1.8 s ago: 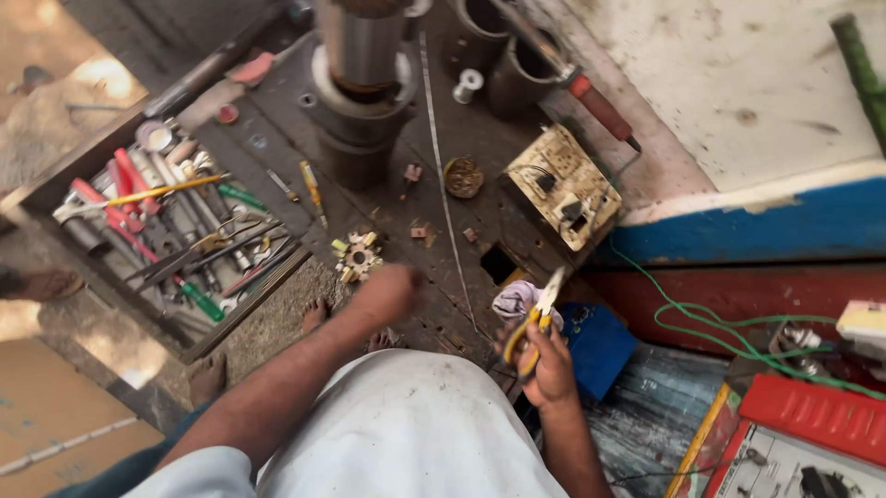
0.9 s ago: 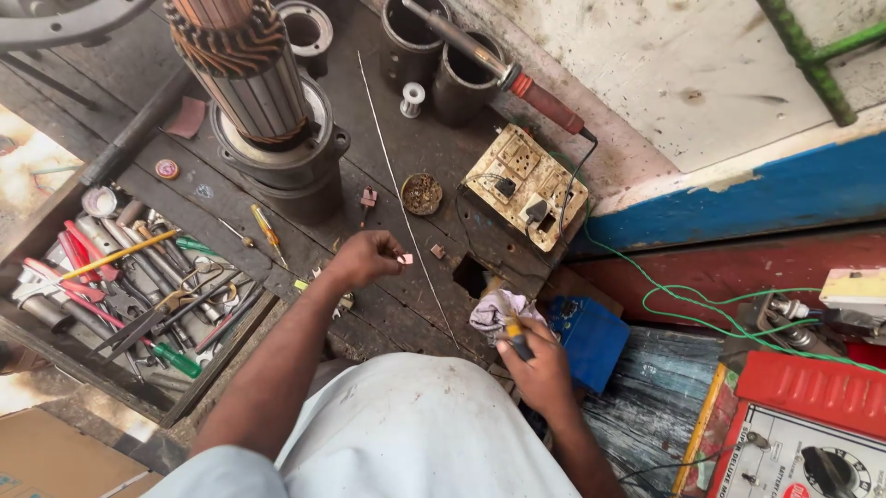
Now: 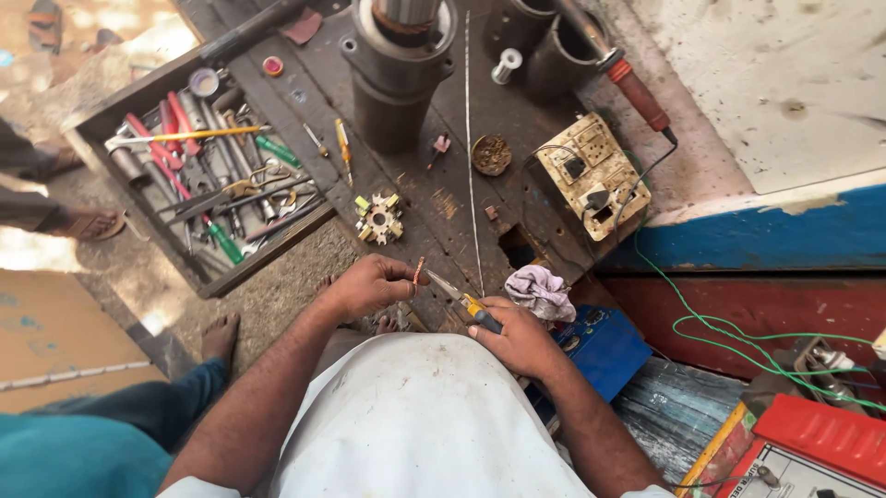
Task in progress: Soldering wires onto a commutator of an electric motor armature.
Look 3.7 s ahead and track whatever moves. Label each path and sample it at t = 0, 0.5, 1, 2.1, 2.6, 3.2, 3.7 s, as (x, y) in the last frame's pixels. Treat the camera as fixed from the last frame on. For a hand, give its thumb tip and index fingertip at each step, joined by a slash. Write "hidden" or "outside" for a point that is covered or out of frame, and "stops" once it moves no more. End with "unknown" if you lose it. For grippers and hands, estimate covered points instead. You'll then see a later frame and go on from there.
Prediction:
yellow-handled needle-nose pliers: (468, 303) (439, 325) (411, 324) (278, 266) (242, 283) (260, 266) (235, 282)
carbon brush with copper lead: (418, 273) (394, 301) (373, 295) hidden (164, 275) (184, 243) hidden
red-handled soldering iron: (615, 66) (615, 66) (615, 66) (615, 66) (601, 64) (561, 172) (545, 177)
left hand: (411, 293)/(423, 281) (390, 320)/(399, 307) (365, 314)/(373, 302) (285, 275)/(296, 261) (259, 293)/(268, 277) (272, 276)/(283, 263) (245, 290)/(255, 270)
right hand: (472, 333)/(479, 326) (444, 354)/(450, 348) (411, 347)/(428, 352) (607, 149)/(565, 134) (650, 60)/(613, 70) (582, 183)/(593, 176) (555, 186)/(565, 182)

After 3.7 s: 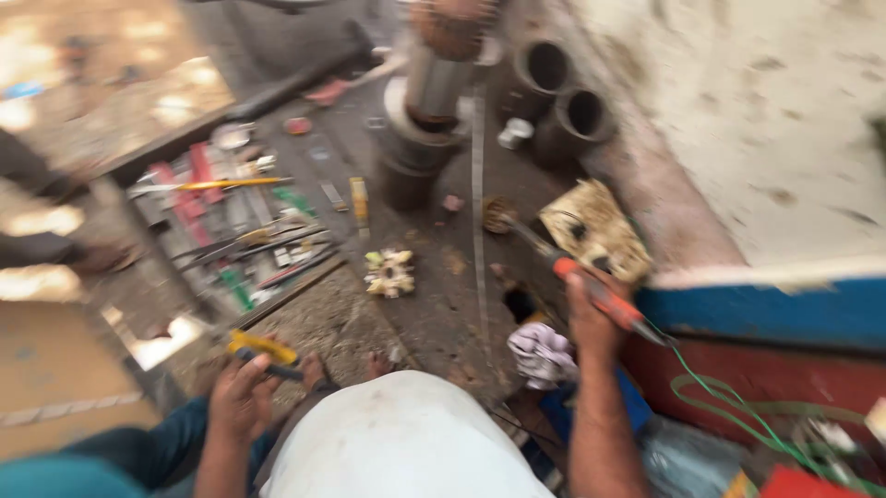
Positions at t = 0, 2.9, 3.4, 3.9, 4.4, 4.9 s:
yellow-handled needle-nose pliers: (249, 349) outside (183, 431) outside (141, 410) (333, 324)
carbon brush with copper lead: hidden outside outside (33, 484) (57, 413) (300, 274)
red-handled soldering iron: (563, 266) hidden hidden hidden (559, 259) (566, 343)
left hand: (259, 359)/(269, 336) outside (193, 430)/(213, 419) (23, 496)/(66, 476) (164, 418)/(181, 405) (340, 349)/(348, 339)

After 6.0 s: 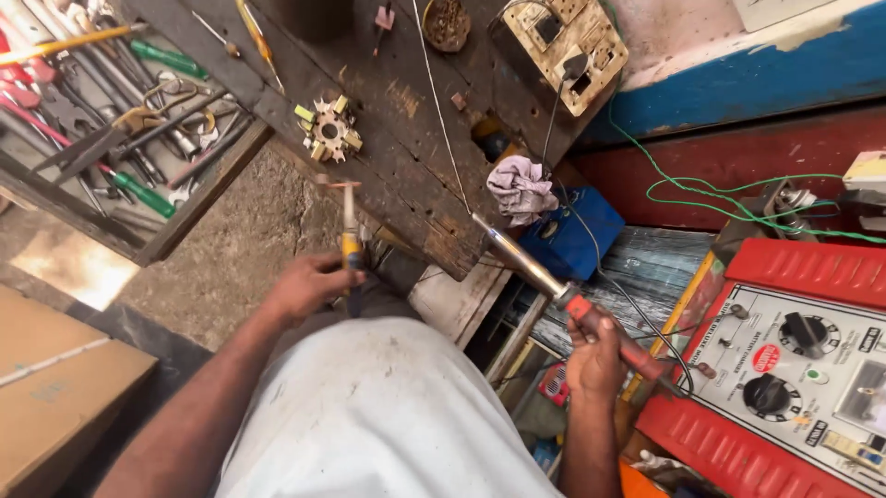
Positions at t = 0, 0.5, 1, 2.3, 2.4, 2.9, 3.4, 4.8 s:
yellow-handled needle-nose pliers: (350, 245) (461, 176) (396, 176) (351, 231) (359, 246) stops
carbon brush with copper lead: (331, 181) (456, 118) (396, 115) (326, 174) (336, 194) stops
red-handled soldering iron: (574, 304) (595, 361) (582, 356) (521, 289) (509, 276) (473, 260) (462, 263) (459, 255)
long solder wire: (436, 97) (414, 80) (382, 50) (371, 67) stops
left hand: (363, 276)/(361, 266) (460, 197)/(460, 202) (396, 199)/(395, 201) (359, 253)/(367, 249) (364, 266)/(367, 269) (372, 265)/(378, 270) (371, 265)/(374, 269) (373, 265)/(369, 269)
right hand: (609, 321)/(603, 310) (630, 393)/(618, 376) (616, 385)/(606, 367) (549, 311)/(546, 296) (535, 298)/(536, 282) (495, 276)/(500, 258) (479, 282)/(486, 265) (475, 272)/(482, 254)

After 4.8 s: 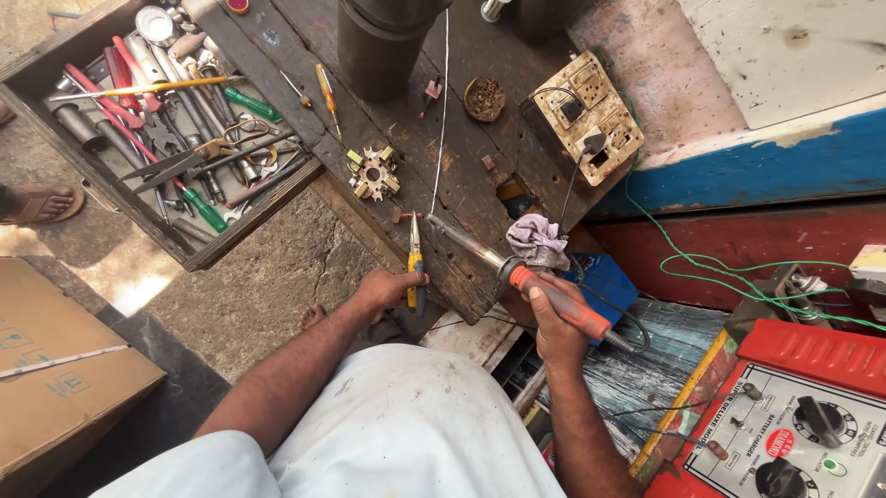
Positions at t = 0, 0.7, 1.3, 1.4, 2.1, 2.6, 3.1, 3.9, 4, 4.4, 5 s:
red-handled soldering iron: (519, 275) (525, 282) (528, 282) (529, 283) (526, 286) (524, 278) (523, 259) (523, 242) (521, 248) (526, 267) (517, 269)
left hand: (426, 280)/(419, 286) (431, 281)/(423, 288) (433, 277)/(430, 285) (435, 277)/(431, 284) (439, 275)/(432, 284) (440, 271)/(430, 282) stops
right hand: (534, 291)/(540, 278) (549, 300)/(551, 287) (552, 299)/(553, 286) (551, 301)/(553, 287) (544, 304)/(548, 290) (543, 297)/(547, 283) (543, 273)/(549, 262) (545, 253)/(549, 244) (541, 262)/(547, 250) (545, 284)/(548, 271) (536, 286)/(539, 273)

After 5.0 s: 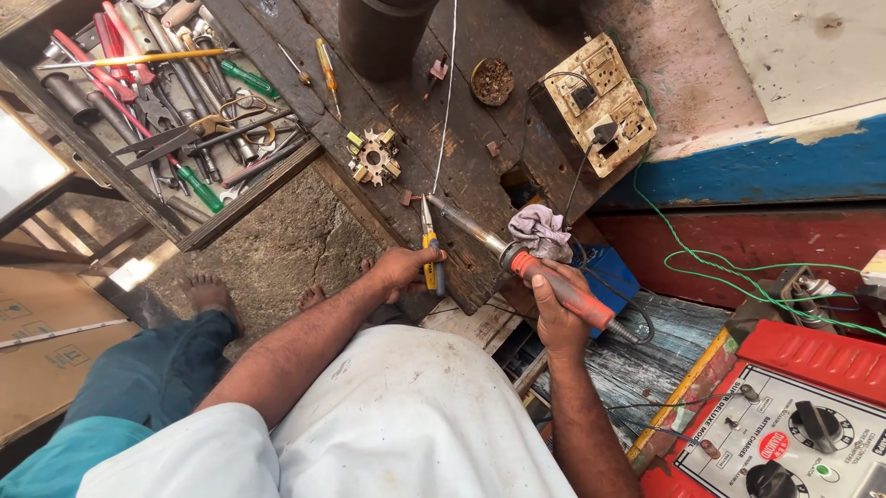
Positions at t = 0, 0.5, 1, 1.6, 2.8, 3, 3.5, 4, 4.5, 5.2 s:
yellow-handled needle-nose pliers: (431, 243) (430, 244) (430, 244) (431, 245) (428, 245) (427, 243) (419, 252) (413, 246) stops
carbon brush with copper lead: (410, 198) (407, 199) (407, 199) (408, 200) (408, 199) (407, 198) (403, 202) (394, 197) (392, 197) (386, 193)
red-handled soldering iron: (519, 260) (519, 263) (520, 268) (533, 272) (550, 273) (550, 272) (548, 267) (528, 264) stops
left hand: (442, 255)/(433, 263) (443, 255)/(434, 263) (442, 255)/(435, 264) (443, 256)/(436, 265) (439, 257)/(431, 266) (438, 257)/(432, 265) (431, 268)/(424, 277) (425, 263)/(422, 272) stops
right hand: (537, 279)/(542, 265) (537, 282)/(543, 267) (539, 288)/(543, 272) (556, 295)/(560, 279) (574, 293)/(577, 281) (575, 292)/(577, 279) (576, 286)/(577, 272) (552, 281)/(553, 266) (535, 285)/(542, 271) (540, 284)/(545, 269)

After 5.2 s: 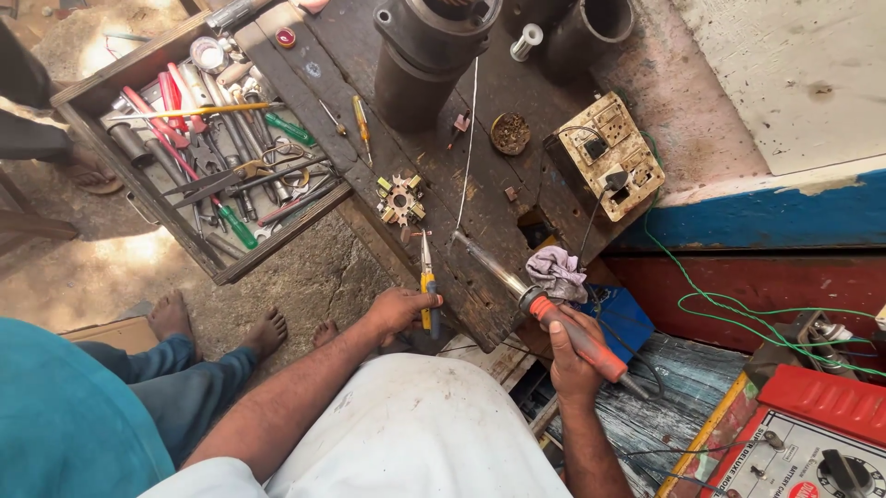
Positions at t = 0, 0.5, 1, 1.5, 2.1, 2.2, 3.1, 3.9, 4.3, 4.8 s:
yellow-handled needle-nose pliers: (428, 282) (375, 255) (378, 227) (387, 270) (421, 273) (416, 268) (369, 249) (377, 257) stops
carbon brush with copper lead: (410, 234) (340, 208) (339, 177) (347, 239) (374, 253) (368, 244) (339, 205) (350, 214) stops
red-handled soldering iron: (539, 306) (544, 305) (550, 306) (544, 305) (527, 274) (532, 270) (554, 257) (482, 210) (471, 192) (467, 175)
left hand: (439, 300)/(435, 307) (387, 272)/(391, 275) (387, 242)/(393, 240) (403, 284)/(410, 286) (436, 280)/(446, 286) (433, 279)/(441, 281) (379, 269)/(384, 272) (389, 274)/(392, 277) stops
right hand: (554, 324)/(559, 310) (564, 323)/(568, 308) (575, 328)/(580, 312) (574, 327)/(576, 308) (561, 295)/(562, 273) (566, 289)/(567, 267) (588, 279)/(585, 258) (510, 214)/(510, 198) (497, 193)/(497, 178) (492, 175)/(489, 158)

